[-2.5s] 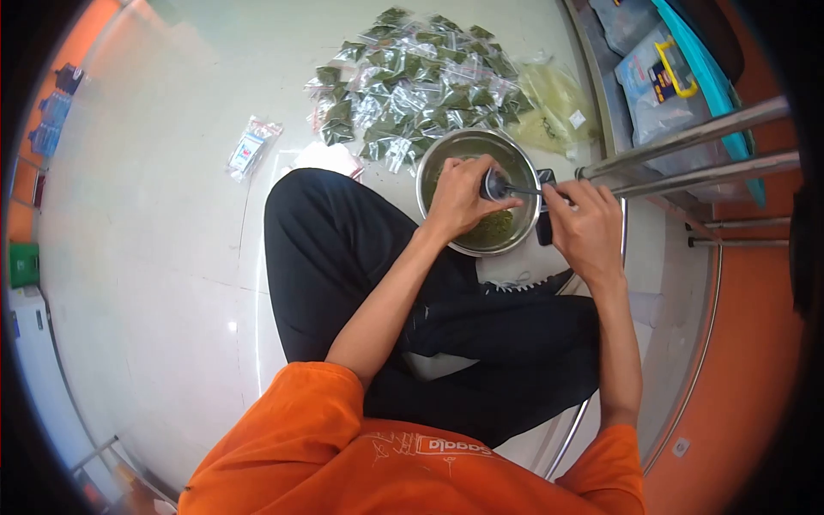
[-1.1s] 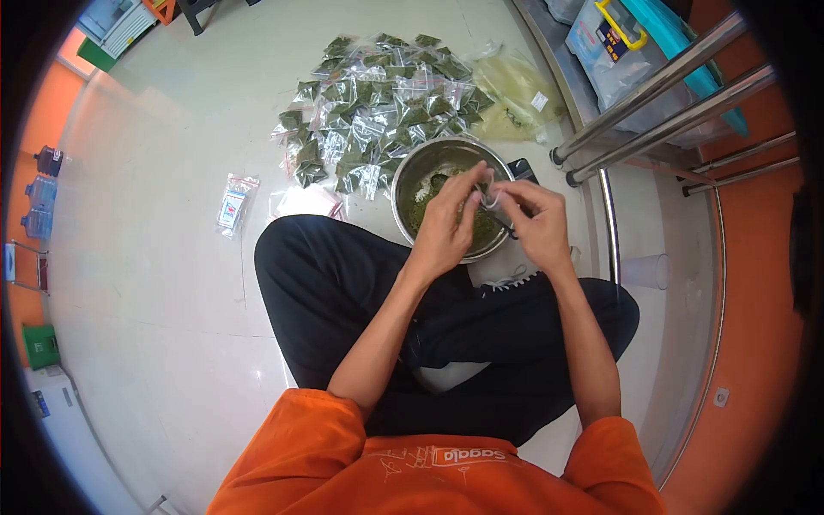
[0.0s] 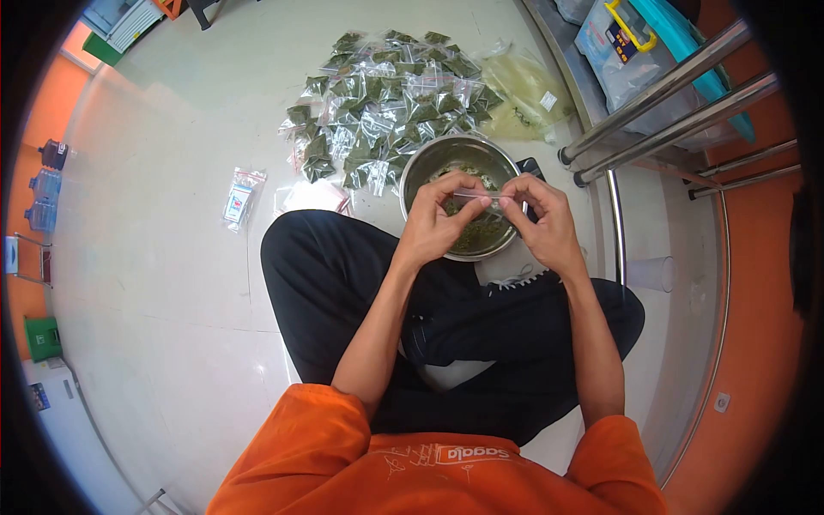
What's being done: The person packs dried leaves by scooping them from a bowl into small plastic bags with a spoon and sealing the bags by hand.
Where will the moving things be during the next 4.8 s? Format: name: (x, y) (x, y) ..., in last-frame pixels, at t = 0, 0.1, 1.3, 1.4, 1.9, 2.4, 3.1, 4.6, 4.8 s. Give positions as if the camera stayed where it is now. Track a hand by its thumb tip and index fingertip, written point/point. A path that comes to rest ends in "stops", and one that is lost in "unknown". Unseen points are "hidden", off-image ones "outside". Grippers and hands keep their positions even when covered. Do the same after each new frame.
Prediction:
small clear zip bag: (478, 206) (479, 206) (488, 204) (487, 197) (455, 157) (444, 144) (454, 155) (424, 149) (409, 97)
left hand: (485, 200)/(481, 194) (490, 204)/(486, 196) (481, 203)/(477, 192) (487, 204)/(481, 190) (458, 164)/(448, 156) (455, 148)/(448, 148) (472, 159)/(459, 156) (410, 164)/(403, 150) (394, 153)/(380, 141)
right hand: (502, 203)/(505, 197) (502, 203)/(507, 199) (508, 196)/(509, 193) (508, 195)/(508, 191) outside outside outside (438, 132)/(438, 131) (410, 69)/(410, 61)

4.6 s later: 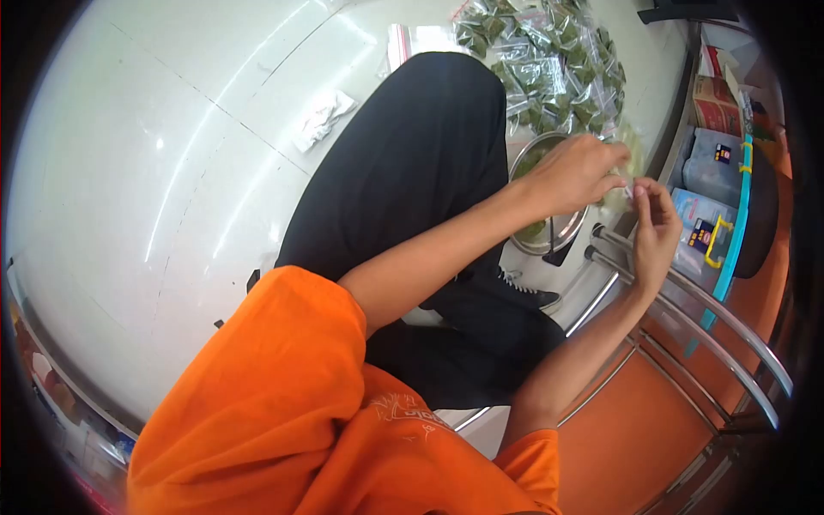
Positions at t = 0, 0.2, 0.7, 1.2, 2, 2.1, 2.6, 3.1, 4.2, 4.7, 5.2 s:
small clear zip bag: (624, 184) (627, 124) hidden hidden hidden hidden hidden hidden hidden hidden hidden
small clear zip bag: hidden hidden hidden (462, 31) (612, 179) (614, 234) (599, 250) (603, 238) (598, 240) (599, 243) (590, 235)
left hand: (621, 188)/(618, 168) (603, 153)/(597, 127) (642, 102)/(627, 88) outside unknown
right hand: (639, 187)/(634, 182) (657, 126)/(657, 117) (442, 33)/(454, 7) (452, 45)/(454, 41) (607, 190)/(610, 174) (623, 244)/(619, 237) (600, 259)/(597, 253) (598, 249)/(612, 240) (605, 248)/(602, 244) (608, 246)/(605, 246) (591, 248)/(593, 231)

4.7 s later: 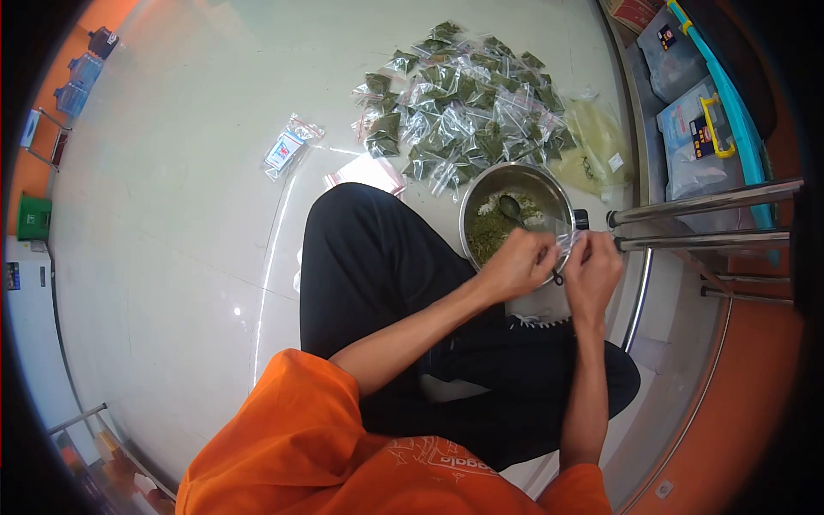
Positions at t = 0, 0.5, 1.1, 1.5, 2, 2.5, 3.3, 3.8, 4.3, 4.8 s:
steel bowl of dried leaves: (516, 225) (516, 225) (516, 225) (516, 225) (519, 227) (526, 226) (528, 227) (534, 230) (536, 232) (538, 235)
dark spoon: (525, 227) (525, 227) (525, 227) (525, 227) (544, 217) (547, 227) (559, 220) (567, 222) (545, 248) (548, 220)
small clear zip bag: (564, 243) (552, 243) (552, 255) (515, 200) (487, 191) (504, 185) (507, 189) stops
left hand: (557, 247)/(546, 252) (547, 247)/(534, 255) (537, 269)/(562, 243) (532, 208)/(517, 193) (501, 196)/(475, 198) (517, 195)/(495, 195) (524, 195)/(505, 190) (526, 194)/(507, 186) (530, 196)/(510, 187) (532, 198)/(512, 191)
right hand: (576, 240)/(575, 241) (561, 253)/(554, 236) (540, 264)/(541, 250) (566, 239)/(565, 230) (567, 246)/(560, 226) (575, 258)/(562, 238) (581, 250)/(574, 230) (585, 259)/(579, 239) (572, 277)/(562, 261) (571, 264)/(559, 243)

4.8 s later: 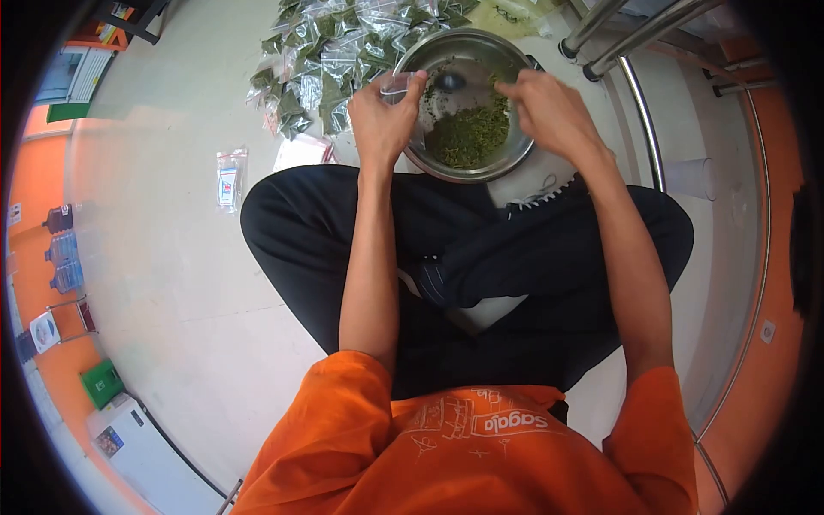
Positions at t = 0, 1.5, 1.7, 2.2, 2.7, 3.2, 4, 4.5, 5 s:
dark spoon: (472, 85) (491, 139) (501, 121) (535, 113) (528, 111) (523, 84) (493, 85) (496, 48) (467, 118)
small clear zip bag: (400, 86) (396, 82) (394, 82) (392, 86) (394, 80) (451, 97) (458, 92) (435, 79) (441, 83)
left hand: (422, 74)/(407, 82) (414, 70)/(401, 77) (410, 70)/(401, 82) (413, 72)/(398, 93) (419, 73)/(390, 76) (464, 113)/(440, 82) (485, 107)/(452, 83) (464, 87)/(429, 73) (451, 74)/(444, 68)
right hand: (528, 114)/(500, 101) (510, 143)/(495, 140) (519, 121)/(503, 122) (554, 113)/(550, 118) (550, 108)/(549, 116) (550, 76)/(547, 80) (517, 89)/(493, 73) (549, 51)/(515, 29) (478, 83)/(473, 70)

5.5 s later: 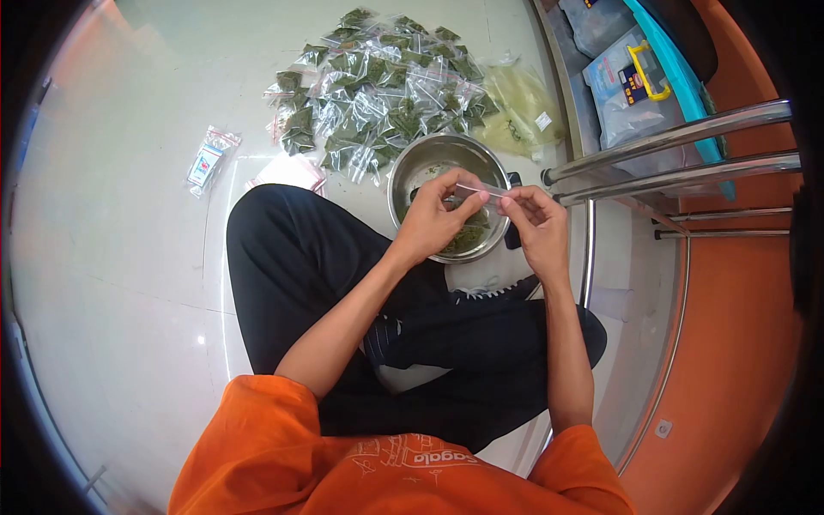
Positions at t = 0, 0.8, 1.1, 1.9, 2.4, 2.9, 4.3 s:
small clear zip bag: hidden hidden hidden hidden hidden (300, 167) (491, 209)
left hand: (484, 198)/(482, 192) (484, 204)/(485, 197) (479, 197)/(478, 194) (478, 190)/(475, 190) (350, 107)/(327, 89) (328, 102)/(333, 109) (488, 204)/(485, 206)
right hand: (504, 200)/(503, 196) (499, 206)/(501, 205) (504, 204)/(505, 202) (510, 200)/(511, 198) (444, 86)/(440, 83) (298, 167)/(312, 149) (481, 220)/(490, 199)

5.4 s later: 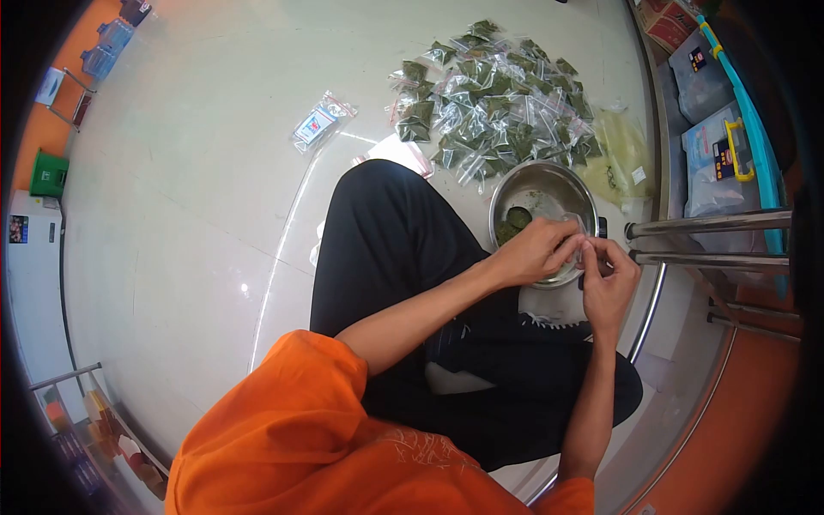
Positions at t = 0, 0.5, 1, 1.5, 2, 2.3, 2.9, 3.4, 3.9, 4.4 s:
small clear zip bag: (575, 236) (570, 233) (568, 224) (564, 218) (563, 215) (574, 238) (572, 246) (568, 252) (565, 253) (519, 181)
left hand: (583, 242)/(573, 247) (577, 236)/(568, 241) (579, 231)/(562, 240) (574, 234)/(568, 243) (563, 224)/(552, 237) (576, 266)/(558, 266) (555, 253)/(576, 235) (561, 254)/(581, 238) (560, 253)/(583, 234) (536, 193)/(516, 182)
right hand: (587, 244)/(587, 241) (584, 239)/(586, 241) (580, 241)/(580, 241) (579, 241)/(579, 240) (578, 243)/(574, 233) (584, 246)/(581, 233) (560, 256)/(560, 245) (550, 259)/(550, 240) (560, 256)/(562, 249) (580, 234)/(585, 220)

